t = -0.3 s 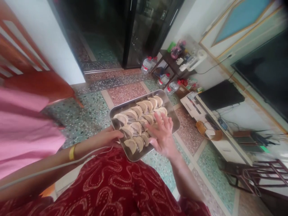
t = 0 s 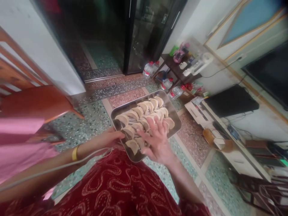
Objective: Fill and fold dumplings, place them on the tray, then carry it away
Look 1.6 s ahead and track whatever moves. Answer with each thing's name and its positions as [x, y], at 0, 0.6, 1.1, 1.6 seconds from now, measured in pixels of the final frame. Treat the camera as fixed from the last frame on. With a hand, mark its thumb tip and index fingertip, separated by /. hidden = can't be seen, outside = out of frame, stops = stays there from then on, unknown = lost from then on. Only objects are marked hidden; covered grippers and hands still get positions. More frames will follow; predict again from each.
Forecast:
metal tray of dumplings: [145, 125] [143, 73] [119, 44] [103, 26]
left hand: [128, 137]/[133, 133] [135, 79]/[136, 80] [113, 47]/[115, 51] [96, 26]/[99, 33]
right hand: [138, 151]/[137, 131] [141, 77]/[139, 70] [124, 46]/[121, 41] [116, 11]/[111, 3]

